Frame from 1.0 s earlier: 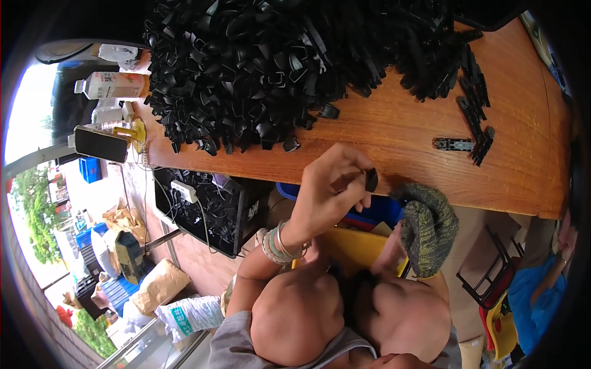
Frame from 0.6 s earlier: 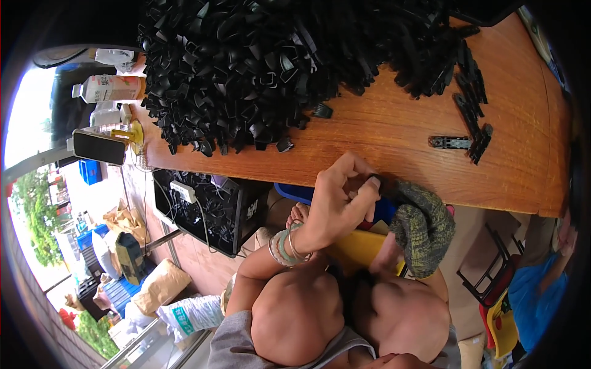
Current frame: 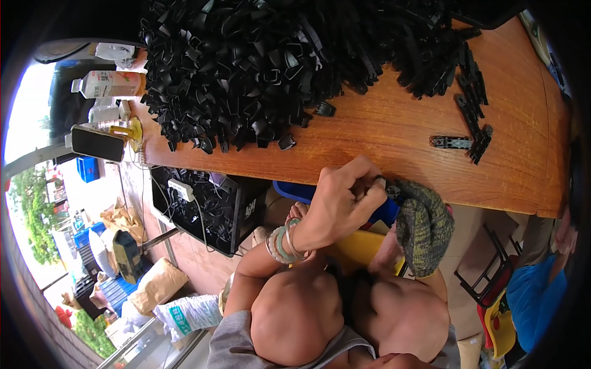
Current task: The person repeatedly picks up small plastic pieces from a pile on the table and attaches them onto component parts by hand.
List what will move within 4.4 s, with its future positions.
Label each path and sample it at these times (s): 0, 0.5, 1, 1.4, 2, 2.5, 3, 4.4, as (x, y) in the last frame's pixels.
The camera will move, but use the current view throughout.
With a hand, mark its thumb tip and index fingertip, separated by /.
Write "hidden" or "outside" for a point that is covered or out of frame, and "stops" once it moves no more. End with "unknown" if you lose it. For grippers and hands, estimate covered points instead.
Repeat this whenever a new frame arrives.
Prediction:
long black plastic component: (392, 190) (386, 206) hidden hidden hidden hidden hidden hidden
long black component with metal insert: (451, 142) (451, 142) (454, 144) (384, 208) (381, 194) (379, 184) (381, 185) hidden
small black plastic cap: (325, 109) (325, 109) (325, 109) (325, 109) (359, 157) (372, 174) (374, 178) hidden
long black plastic component: (466, 113) (466, 113) (466, 113) (466, 113) (466, 113) (466, 113) (466, 113) (453, 144)
left hand: (372, 184)/(367, 184) (382, 169)/(374, 189) (435, 151)/(434, 141) (365, 193)/(373, 181) (350, 158)/(352, 147) (364, 179)/(356, 181) (366, 181)/(358, 185) (344, 177)/(342, 175)
right hand: (411, 223)/(411, 194) (387, 212)/(387, 194) (380, 230)/(378, 207) (390, 210)/(397, 193) (392, 203)/(393, 182) (392, 206)/(390, 189) (396, 206)/(391, 191) (454, 155)/(466, 133)

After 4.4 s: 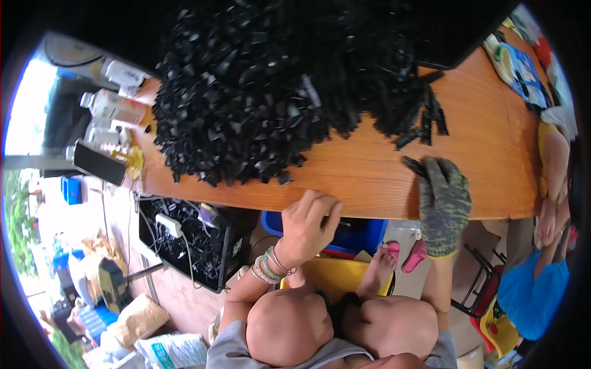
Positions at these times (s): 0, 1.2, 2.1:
long black plastic component: (416, 168) (339, 200) (354, 223)
left hand: (333, 205)/(332, 203) (330, 207)/(336, 197) (352, 211)/(346, 222)
right hand: (423, 179)/(430, 160) (371, 211)/(364, 205) (361, 245)/(355, 234)

